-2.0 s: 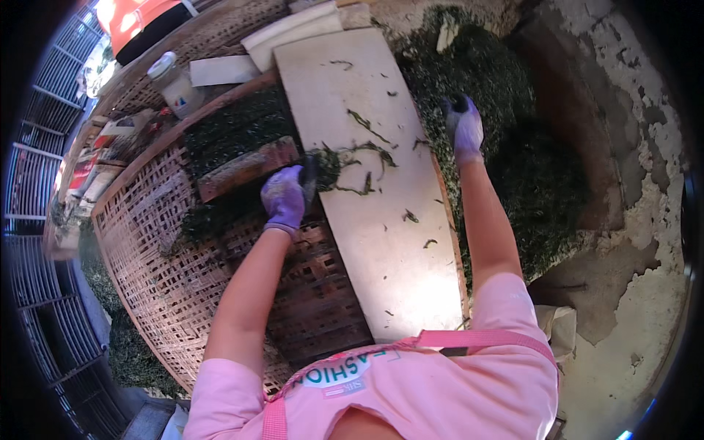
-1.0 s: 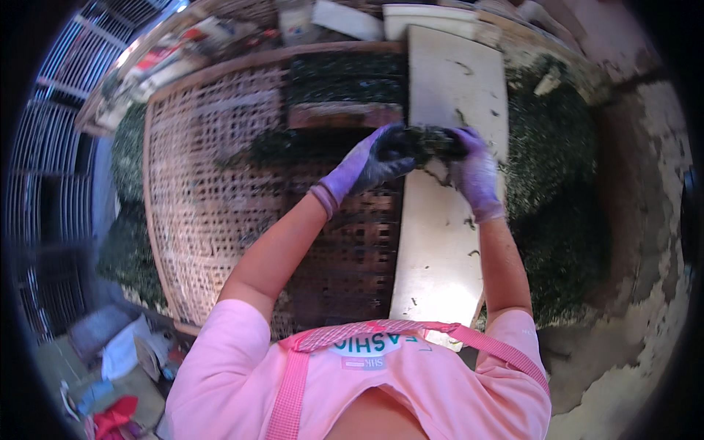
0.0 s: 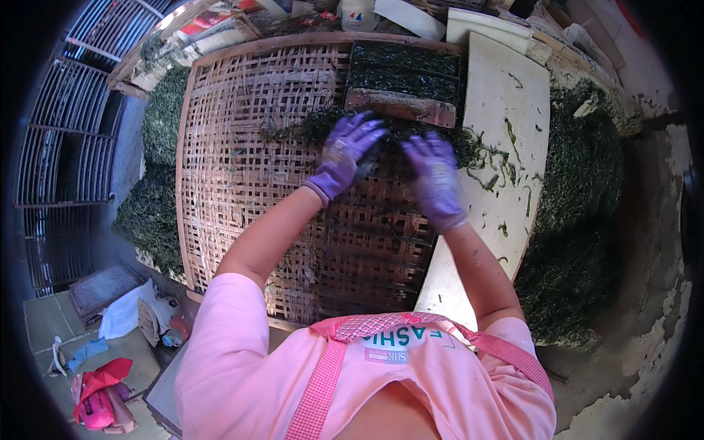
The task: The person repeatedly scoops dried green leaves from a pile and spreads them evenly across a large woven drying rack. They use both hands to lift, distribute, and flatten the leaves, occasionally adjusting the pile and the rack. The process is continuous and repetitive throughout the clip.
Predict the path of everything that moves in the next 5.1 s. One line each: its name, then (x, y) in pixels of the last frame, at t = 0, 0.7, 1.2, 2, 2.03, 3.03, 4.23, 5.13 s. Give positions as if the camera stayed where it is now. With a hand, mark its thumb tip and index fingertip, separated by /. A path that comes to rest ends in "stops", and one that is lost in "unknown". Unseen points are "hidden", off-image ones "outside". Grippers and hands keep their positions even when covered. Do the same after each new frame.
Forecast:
reddish wooden block: (400, 107) (400, 107) (400, 107) (400, 107) (400, 107) (381, 134) (398, 134) (398, 134)
bundle of long green leaf strands: (391, 137) (388, 134) (392, 135) (392, 131) (393, 131) (399, 107) stops
bundle of long green leaf strands: hidden hidden hidden hidden hidden hidden (559, 277) (586, 290)
left hand: (375, 152)/(386, 129) (413, 133)/(421, 120) (360, 124)/(367, 107) (385, 95)/(386, 73) (374, 108)/(375, 87) (353, 156)/(359, 139) (480, 252)/(487, 235) (584, 300)/(587, 309)
right hand: (412, 177)/(404, 142) (396, 166)/(409, 140) (438, 133)/(437, 119) (393, 164)/(379, 138) (402, 163)/(388, 139) (407, 136)/(393, 113) (548, 282)/(559, 275) (594, 302)/(600, 292)

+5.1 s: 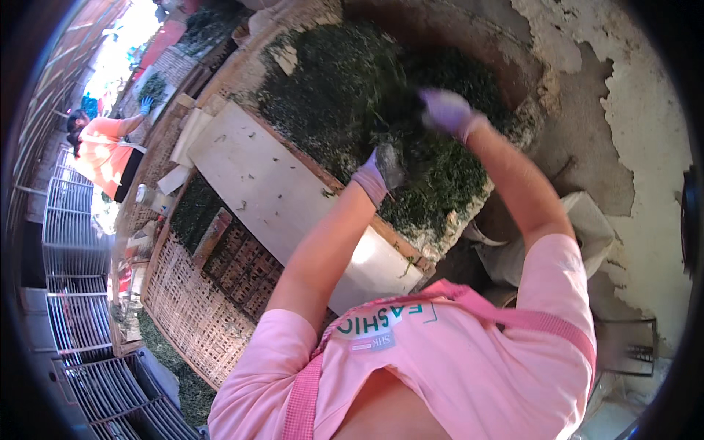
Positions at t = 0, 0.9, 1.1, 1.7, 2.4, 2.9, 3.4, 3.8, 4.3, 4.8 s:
bundle of long green leaf strands: (398, 126) (326, 52) outside (275, 242) (242, 237) (243, 240) (243, 237) (243, 239) (238, 242) (230, 248)
handful of short green leaves: hidden hidden hidden hidden hidden (302, 108) (345, 128) (373, 160) (294, 155) (230, 245)
left hand: (403, 134)/(424, 129) outside outside (254, 263)/(259, 265) (221, 260)/(206, 258) (256, 218)/(255, 218) (254, 223)/(251, 223) (251, 228)/(248, 227) (252, 217)/(249, 216) (231, 256)/(221, 251)
right hand: (423, 116)/(423, 103) (400, 190)/(393, 166) (411, 203)/(409, 189) (286, 190)/(279, 191) (261, 193)/(268, 190) (294, 114)/(296, 109) (335, 136)/(337, 124) (361, 161)/(362, 143) (301, 159)/(289, 147) (245, 244)/(226, 235)

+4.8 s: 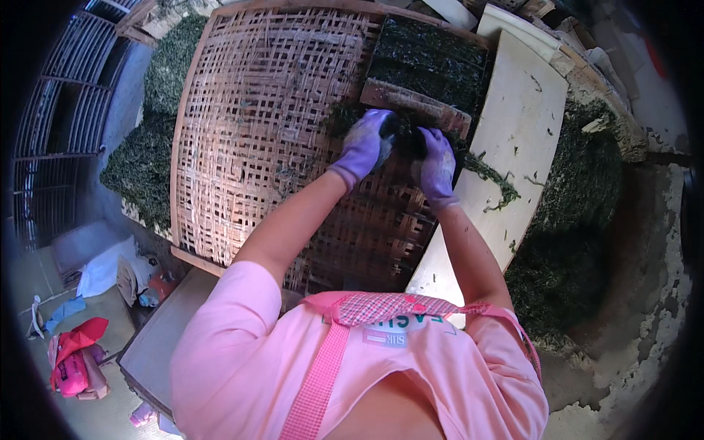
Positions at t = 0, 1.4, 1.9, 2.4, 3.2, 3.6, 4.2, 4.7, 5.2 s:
reddish wooden block: (416, 108) (416, 108) (416, 108) (416, 108) (387, 133) (404, 133) stops
bundle of long green leaf strands: (403, 134) (413, 142) (407, 135) (400, 136) (411, 111) stops
bundle of long green leaf strands: hidden hidden hidden hidden hidden hidden (540, 276) (609, 347) (526, 320)
left hand: (388, 137)/(388, 118) (467, 165)/(485, 145) (368, 116)/(367, 102) (339, 120)/(352, 96) (357, 130)/(355, 118) (391, 144)/(385, 123) (456, 226)/(466, 207) (574, 289)/(594, 250) (547, 315)/(548, 322)
right hand: (420, 158)/(422, 126) (406, 159)/(425, 142) (409, 169)/(425, 146) (379, 157)/(369, 131) (417, 149)/(409, 127) (434, 172)/(442, 147) (530, 284)/(545, 280) (633, 351)/(650, 341) (526, 320)/(541, 309)

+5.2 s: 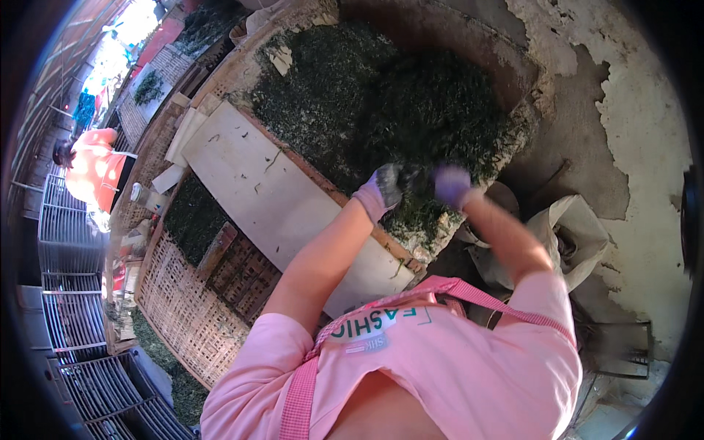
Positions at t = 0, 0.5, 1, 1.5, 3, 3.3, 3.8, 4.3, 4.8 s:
bundle of long green leaf strands: (416, 187) (364, 112) (250, 80) (237, 137) (236, 220) (287, 256) (252, 241) (236, 259) (245, 263)
left hand: (407, 161)/(421, 159) (343, 55)/(352, 67) (217, 74)/(223, 84) (163, 95)/(184, 99) (226, 164)/(239, 165) (287, 263)/(290, 256) (243, 254)/(249, 255) (213, 272)/(215, 264) (239, 262)/(236, 262)
right hand: (425, 183)/(422, 158) (395, 180)/(385, 158) (382, 153)/(379, 137) (367, 169)/(368, 165) (357, 183)/(353, 169) (290, 205)/(279, 207) (256, 219)/(259, 210) (246, 254)/(239, 243) (348, 155)/(350, 142)

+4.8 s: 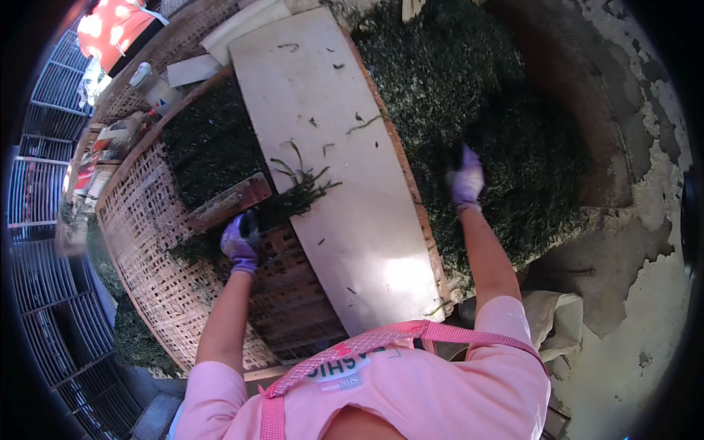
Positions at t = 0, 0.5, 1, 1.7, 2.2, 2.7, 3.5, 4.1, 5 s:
bundle of long green leaf strands: (259, 218) (262, 219) (263, 216) (251, 219) (227, 235) (232, 232) (231, 232) (237, 230) (243, 223)
handful of short green leaves: hidden (378, 50) (417, 99) (438, 123) (223, 229) hidden hidden hidden hidden
left hand: (252, 215)/(247, 212) (253, 222)/(248, 222) (253, 217)/(249, 216) (258, 214)/(252, 211) (220, 223)/(225, 213) (234, 234)/(224, 217) (292, 206)/(296, 190) (213, 246)/(200, 221) (244, 245)/(238, 224)
right hand: (442, 157)/(451, 144) (394, 55)/(397, 35) (423, 106)/(427, 98) (422, 125)/(421, 113) (239, 240)/(215, 226) (272, 217)/(259, 201) (272, 238)/(272, 210) (240, 254)/(222, 241) (248, 211)/(231, 195)

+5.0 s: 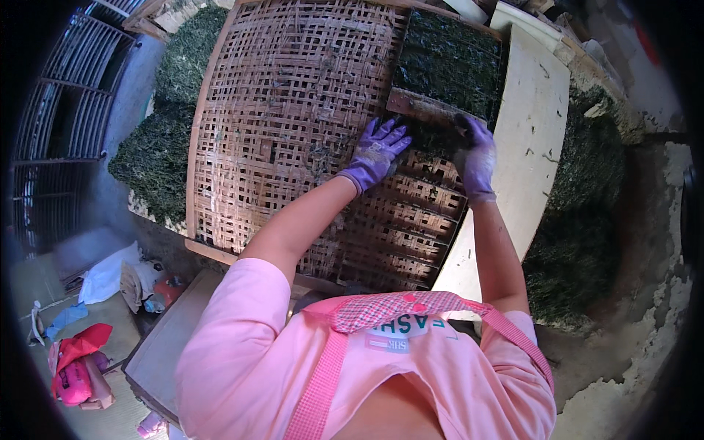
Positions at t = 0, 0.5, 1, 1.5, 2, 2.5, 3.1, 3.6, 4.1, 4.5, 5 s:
reddish wooden block: (433, 112) (426, 139) (443, 145) stops
bundle of long green leaf strands: (429, 139) (448, 121) stops
bundle of long green leaf strands: hidden hidden hidden (567, 258) (638, 276) (576, 275) (637, 283) (669, 268) (457, 186) (433, 170) (399, 160)
left hand: (397, 152)/(409, 133) (394, 150)/(397, 135) (488, 235)/(498, 215) (487, 232)/(496, 216) (607, 269)/(607, 267) (601, 281)/(600, 292) (675, 261)/(669, 266) unknown
right hand: (452, 137)/(455, 115) (440, 148)/(438, 136) (526, 242)/(537, 232) (564, 266)/(574, 252) (650, 270)/(661, 253) (550, 272)/(560, 258) (563, 254)/(578, 244) (565, 257)/(562, 252) (498, 192)/(494, 184) (455, 173)/(453, 167) (496, 173)/(497, 161)

